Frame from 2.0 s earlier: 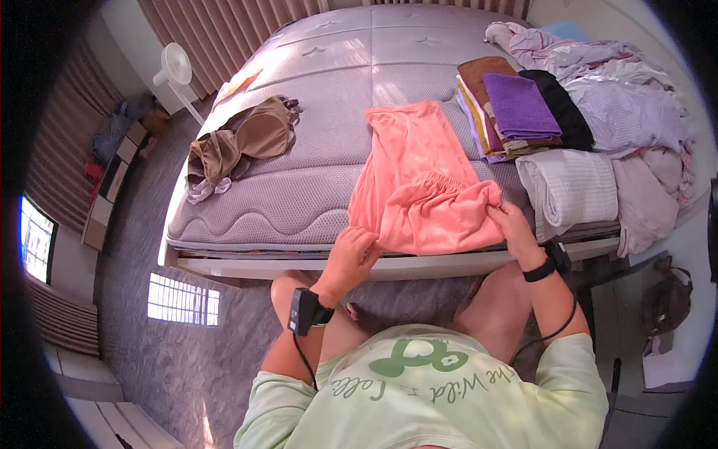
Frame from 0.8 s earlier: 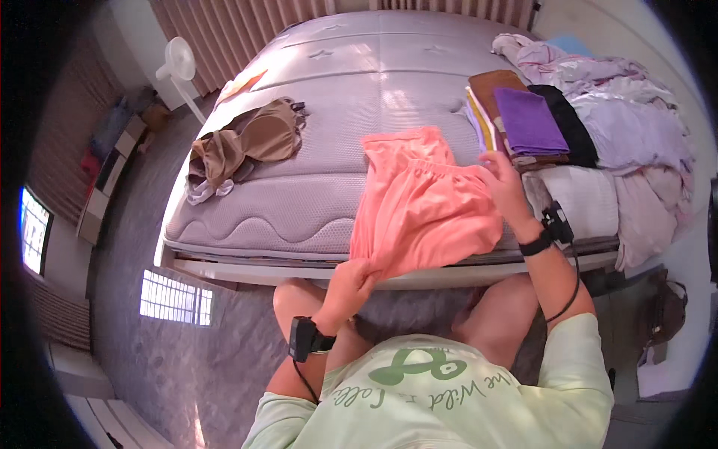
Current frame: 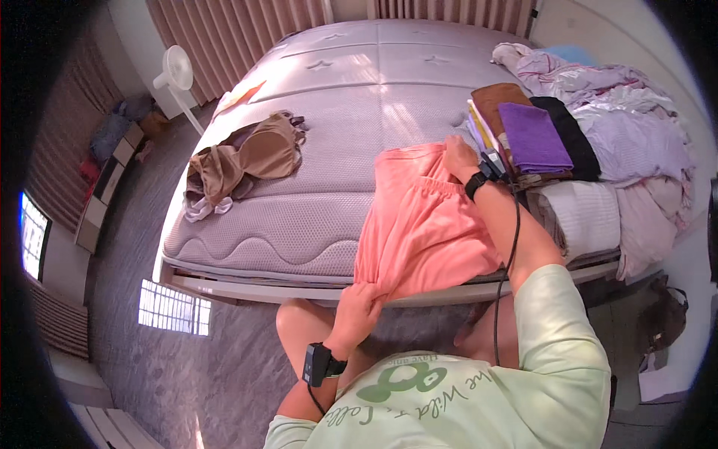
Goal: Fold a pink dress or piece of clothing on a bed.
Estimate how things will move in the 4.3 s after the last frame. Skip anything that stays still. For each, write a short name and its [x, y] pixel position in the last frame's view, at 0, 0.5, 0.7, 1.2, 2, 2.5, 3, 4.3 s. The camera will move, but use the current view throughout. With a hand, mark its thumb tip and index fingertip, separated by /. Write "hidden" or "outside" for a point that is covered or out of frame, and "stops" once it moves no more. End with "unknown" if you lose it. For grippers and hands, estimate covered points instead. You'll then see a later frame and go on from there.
salmon pink pants: [424, 218] [422, 222] [417, 228] [418, 225] [426, 220] [420, 226] [409, 207] [386, 206]
left hand: [380, 301]/[379, 296] [378, 304]/[380, 296] [379, 305]/[380, 297] [381, 304]/[381, 296] [393, 308]/[391, 301] [392, 314]/[392, 307] [377, 300]/[378, 293] [360, 278]/[349, 269]
right hand: [443, 150]/[445, 147] [423, 151]/[424, 141] [384, 161]/[383, 150] [403, 147]/[401, 143] [432, 144]/[428, 145] [384, 163]/[381, 162] [380, 111]/[381, 108] [423, 168]/[431, 151]

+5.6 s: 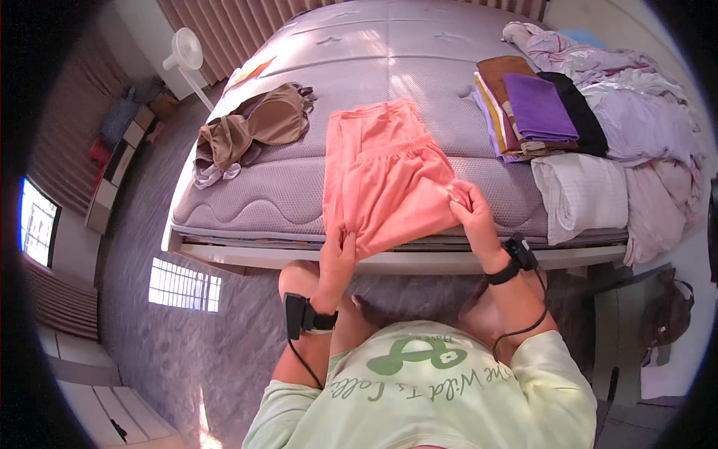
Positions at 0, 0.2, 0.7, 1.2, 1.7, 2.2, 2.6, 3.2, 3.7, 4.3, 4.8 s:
left hand: [345, 234]/[344, 227] [345, 240]/[346, 233] [362, 211]/[352, 204] [348, 199]/[340, 180] [364, 211]/[351, 189] [364, 264]/[364, 264] [360, 278]/[355, 270] [350, 269]/[351, 268] [348, 263]/[347, 260] [392, 238]/[392, 214] [381, 218]/[369, 187]
right hand: [447, 203]/[448, 183] [454, 209]/[454, 193] [446, 192]/[461, 166] [433, 183]/[436, 169] [408, 172]/[414, 154] [419, 154]/[422, 137] [471, 222]/[475, 218] [452, 230]/[455, 215] [448, 216]/[447, 206] [420, 208]/[422, 184] [405, 211]/[412, 174]

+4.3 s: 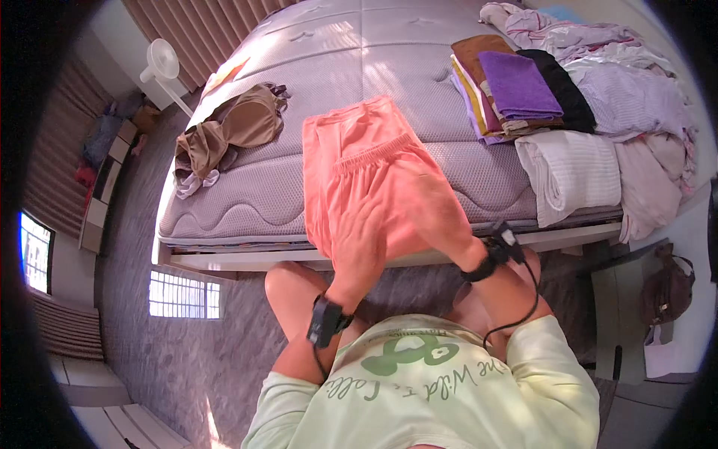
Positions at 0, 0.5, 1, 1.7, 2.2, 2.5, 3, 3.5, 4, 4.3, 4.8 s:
salmon pink pants: [372, 180] [373, 177] [373, 182] [377, 182] [371, 183] [373, 178] [373, 194] stops
left hand: [376, 232]/[373, 207] [364, 212]/[349, 181] [354, 211]/[340, 181] [314, 211]/[301, 192] [361, 265]/[364, 231] [340, 259]/[348, 236] [326, 276]/[329, 263] [306, 220]/[312, 213] [308, 214]/[316, 206] [319, 243]/[315, 231] [338, 278]/[322, 269]
right hand: [401, 199]/[401, 174] [387, 203]/[392, 164] [399, 188]/[403, 154] [400, 150]/[405, 127] [440, 239]/[426, 213] [443, 230]/[426, 208] [465, 239]/[451, 232] [430, 228]/[422, 206] [417, 217]/[413, 206] [429, 220]/[421, 206] [433, 211]/[423, 198]

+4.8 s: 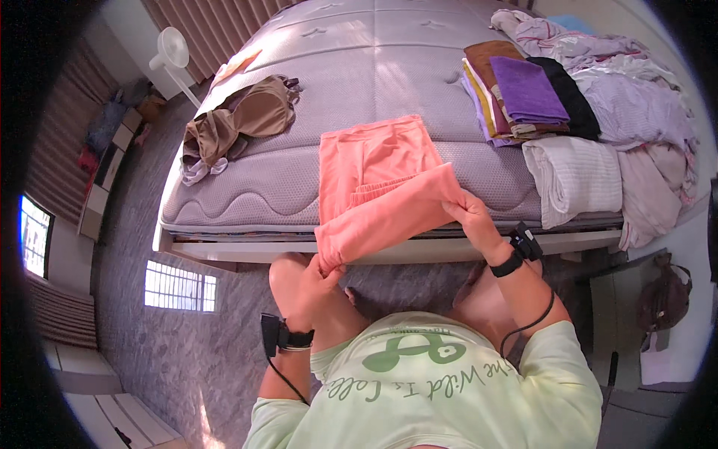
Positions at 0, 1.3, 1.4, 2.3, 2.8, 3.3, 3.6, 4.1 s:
salmon pink pants: [384, 189] [386, 182] [384, 181] [387, 183] [380, 169] [384, 174] [388, 175] [388, 181]
left hand: [344, 271]/[327, 261] [328, 202]/[326, 191] [331, 202]/[327, 190] [330, 210]/[310, 193] [317, 180]/[306, 161] [327, 184]/[314, 164] [328, 188]/[313, 170] [340, 223]/[315, 199]
right hand: [441, 208]/[431, 195] [441, 179]/[444, 171] [439, 179]/[442, 170] [441, 178]/[445, 167] [435, 148]/[437, 133] [423, 151]/[428, 144] [434, 152]/[435, 143] [408, 142]/[423, 119]

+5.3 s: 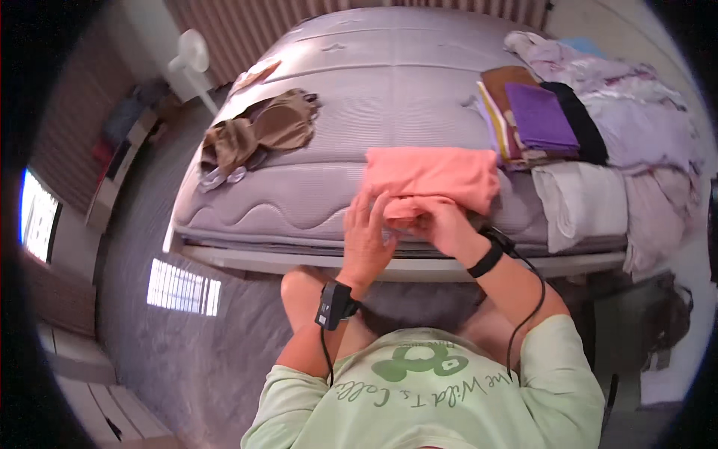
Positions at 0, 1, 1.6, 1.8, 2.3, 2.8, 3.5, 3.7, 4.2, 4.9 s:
salmon pink pants: [431, 180] [428, 183] [437, 165] [434, 160] [435, 159] [432, 159] [440, 172] [438, 175] [442, 177] [443, 181]
left hand: [390, 232]/[385, 199] [392, 241]/[399, 227] [389, 222]/[390, 208] [392, 224]/[390, 211] [390, 226]/[390, 213] [387, 223]/[387, 214] [387, 237]/[392, 227] [388, 244]/[395, 234] [389, 247]/[395, 237] [382, 243]/[390, 217]
right hand: [423, 192]/[412, 198] [469, 169]/[472, 145] [467, 133]/[472, 113] [478, 192]/[480, 189] [475, 184]/[476, 173] [485, 170]/[488, 161] [498, 221]/[495, 201] [498, 220]/[497, 201] [494, 218]/[493, 214] [507, 235]/[498, 215]

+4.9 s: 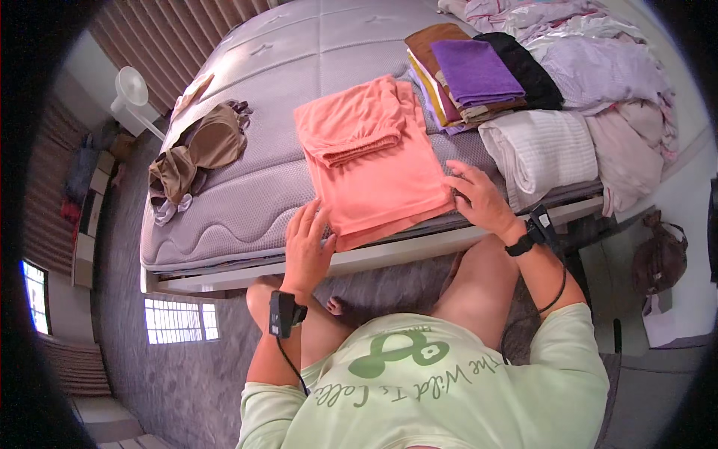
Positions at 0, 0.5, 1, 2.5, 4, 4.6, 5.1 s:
salmon pink pants: [372, 161] [369, 163] [370, 170] [381, 174] [376, 167] [377, 165] [374, 176]
left hand: [325, 239]/[325, 211] [336, 235]/[338, 221] [329, 241]/[339, 223] [288, 207]/[286, 198] [287, 206]/[285, 197] [328, 242]/[327, 215] [323, 255]/[330, 242]
right hand: [457, 201]/[442, 182] [448, 202]/[440, 194] [393, 164]/[377, 145] [382, 89]/[386, 77] [400, 150]/[405, 129] [447, 208]/[437, 187] [438, 230]/[427, 221]

